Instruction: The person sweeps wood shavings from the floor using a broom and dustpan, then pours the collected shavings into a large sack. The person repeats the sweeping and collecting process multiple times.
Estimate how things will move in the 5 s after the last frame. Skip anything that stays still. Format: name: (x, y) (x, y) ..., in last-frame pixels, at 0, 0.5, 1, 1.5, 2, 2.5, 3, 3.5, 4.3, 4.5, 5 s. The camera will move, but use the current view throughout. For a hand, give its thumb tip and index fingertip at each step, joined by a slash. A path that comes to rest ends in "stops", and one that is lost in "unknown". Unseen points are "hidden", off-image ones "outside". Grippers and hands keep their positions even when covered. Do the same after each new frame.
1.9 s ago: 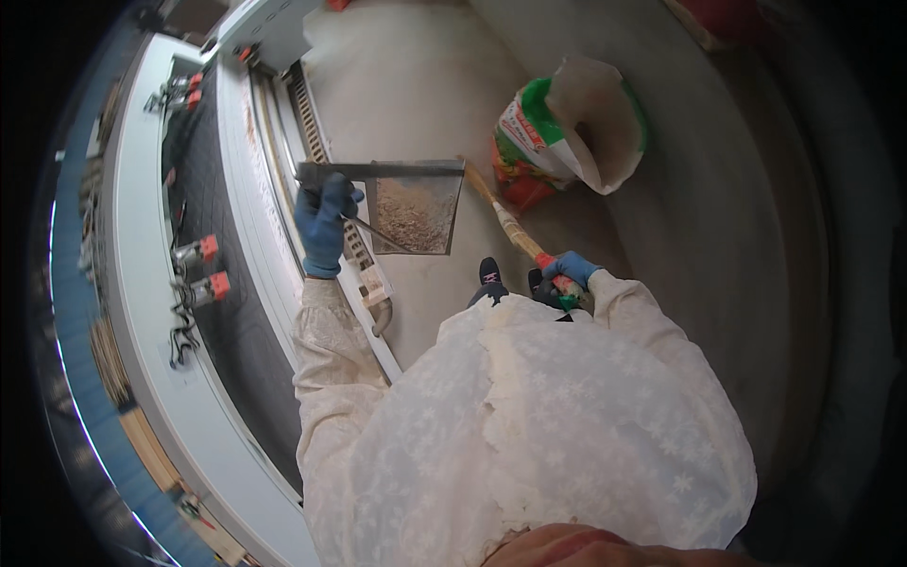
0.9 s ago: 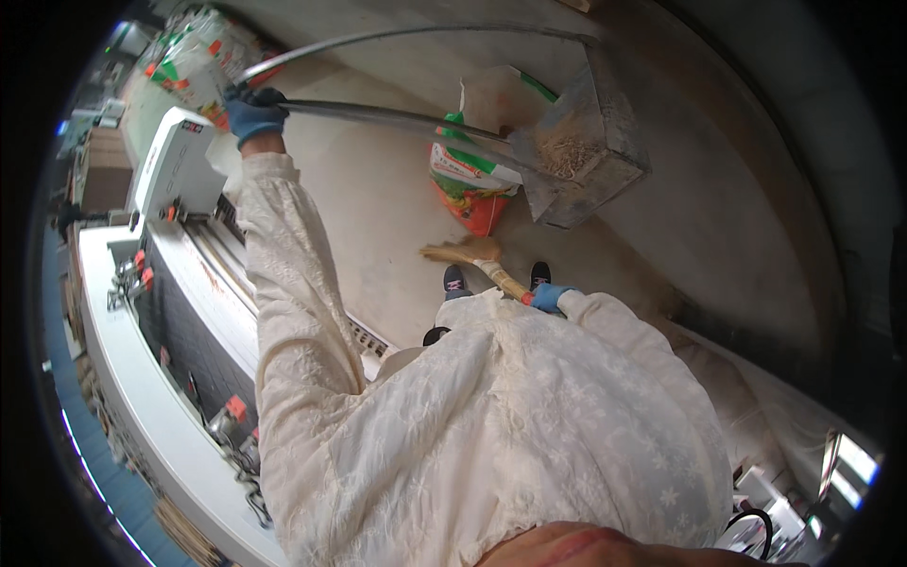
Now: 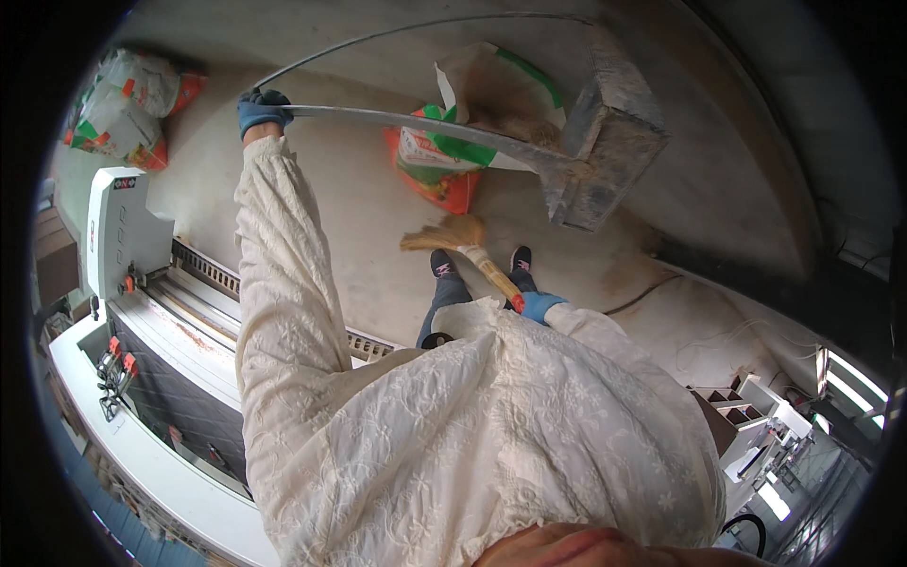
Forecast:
long-handled metal dustpan: (602, 142) (594, 144) (582, 269) (527, 495) (500, 519) (604, 476) (585, 428) (365, 374) (174, 185) (162, 143) (142, 118)
straw broom: (476, 255) (473, 256) (483, 273) (496, 288) (484, 309) (506, 339) (489, 337) (365, 251) (212, 125) (197, 97) (159, 80)
left hand: (252, 89)/(251, 100) (242, 86)/(247, 98) (245, 64)/(285, 79) outside/(401, 546) (478, 523)/(478, 512) (568, 486)/(565, 479) (551, 452)/(567, 450) (339, 383)/(346, 373) (135, 163)/(142, 160) (131, 129)/(138, 128) (118, 127)/(124, 125)
right hand: (514, 316)/(521, 305) (516, 315)/(525, 297) (531, 296)/(542, 285) (553, 295)/(550, 287) (507, 287)/(508, 287) (519, 303)/(523, 296) (521, 312)/(516, 301) (414, 229)/(419, 229) (240, 101)/(249, 103) (219, 74)/(225, 76) (168, 59)/(177, 61)

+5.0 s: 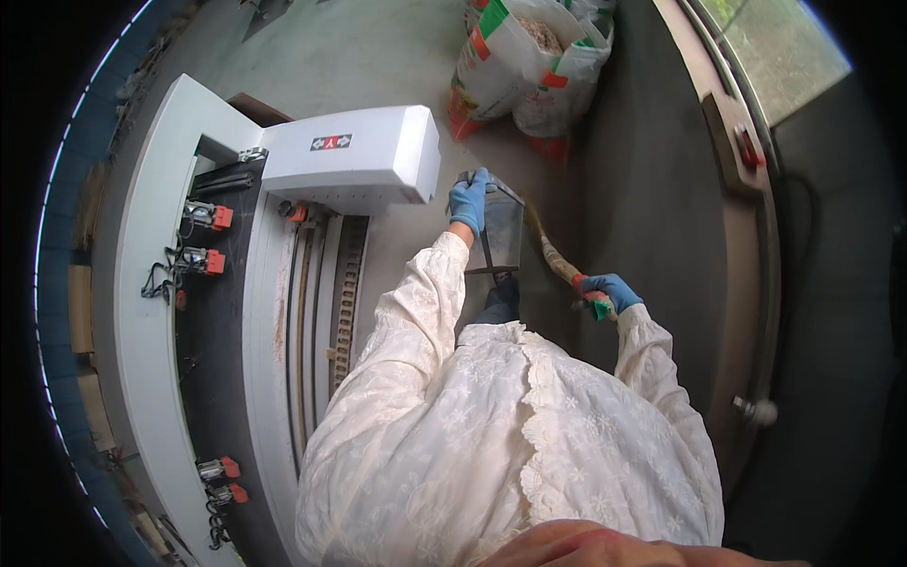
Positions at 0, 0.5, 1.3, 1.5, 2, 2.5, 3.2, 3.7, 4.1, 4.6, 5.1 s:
long-handled metal dustpan: (497, 234) (490, 137) (386, 39) (377, 52) (367, 87) (340, 74) (328, 43) (319, 28) (314, 28) (342, 22) (347, 27)
straw broom: (554, 259) (535, 139) (449, 25) (429, 9) (410, 2) outside outside outside outside outside (314, 24)
left hand: (483, 171)/(487, 179) (457, 78)/(464, 80) (351, 35)/(357, 43) (331, 48)/(337, 54) (332, 93)/(338, 99) (312, 84)/(318, 84) (298, 55)/(301, 58) (297, 40)/(299, 41) (310, 31)/(313, 33) (335, 21)/(341, 20) (357, 20)/(361, 20)
right hand: (585, 281)/(581, 288) (561, 156)/(562, 162) (491, 25)/(489, 33) (471, 9)/(470, 15) outside/(434, 5) outside outside outside outside outside outside/(333, 2)

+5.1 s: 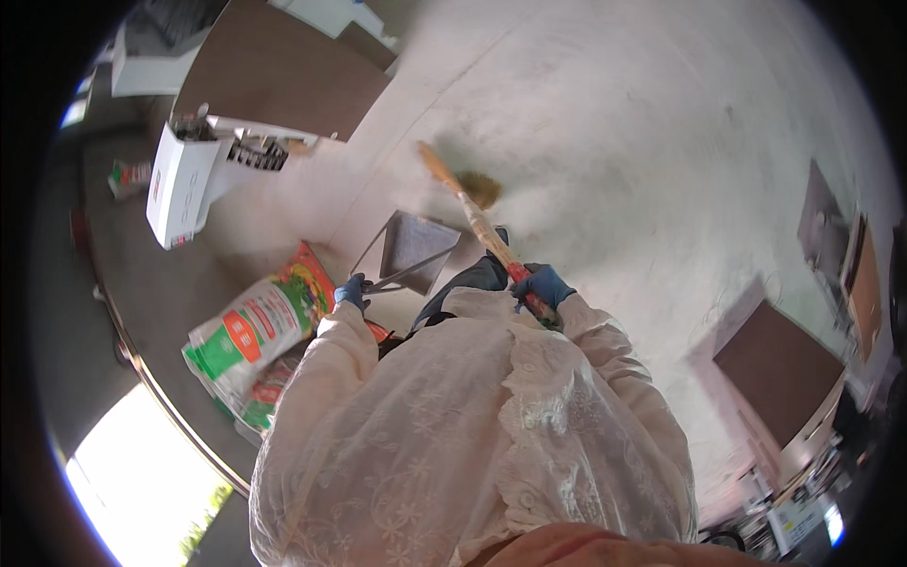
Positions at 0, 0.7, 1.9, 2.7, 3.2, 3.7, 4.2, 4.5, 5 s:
long-handled metal dustpan: (418, 252) (401, 297) (442, 346) (524, 378) (555, 397) (543, 419) (547, 436) (566, 446) (594, 465)
straw broom: (473, 213) (387, 168) (384, 332) (373, 254) (466, 354) (488, 344) (505, 341) (502, 412) (533, 458)
left hand: (361, 273)/(366, 277) (425, 376)/(431, 373) (490, 411)/(494, 406) (567, 446)/(570, 444) (590, 452)/(594, 447) (583, 455)/(587, 451) (595, 473)/(598, 468) (600, 473)/(605, 467) (625, 470)/(629, 463)
right hand: (515, 290)/(513, 285) (434, 195)/(436, 194) (428, 316)/(425, 307) (435, 255)/(431, 247) (524, 349)/(519, 342) (568, 341)/(552, 318) (522, 348)/(526, 341) (534, 408)/(531, 402) (561, 447)/(553, 437)

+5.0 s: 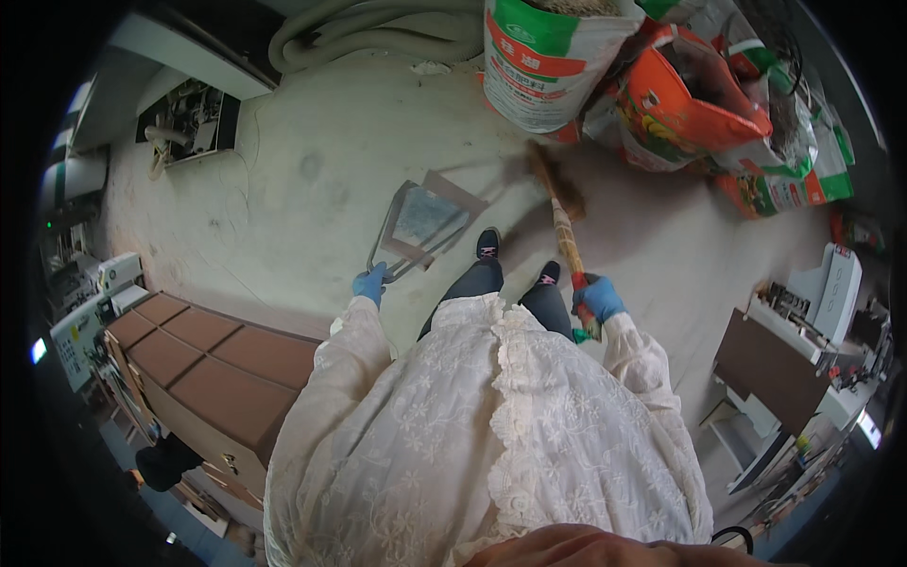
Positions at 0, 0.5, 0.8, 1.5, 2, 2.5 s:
long-handled metal dustpan: (422, 224) (391, 227) (386, 210) (388, 207) (358, 220) (349, 249)
straw broom: (561, 220) (464, 132) (383, 69) (440, 87) (411, 143) (368, 148)
left hand: (382, 263)/(386, 271) (346, 268)/(356, 275) (342, 281)/(352, 285) (349, 285)/(359, 287) (324, 284)/(333, 288) (317, 297)/(323, 303)
right hand: (576, 297)/(575, 282) (540, 225)/(533, 198) (447, 106)/(441, 101) (502, 124)/(504, 122) (470, 229)/(474, 206) (403, 170)/(398, 179)

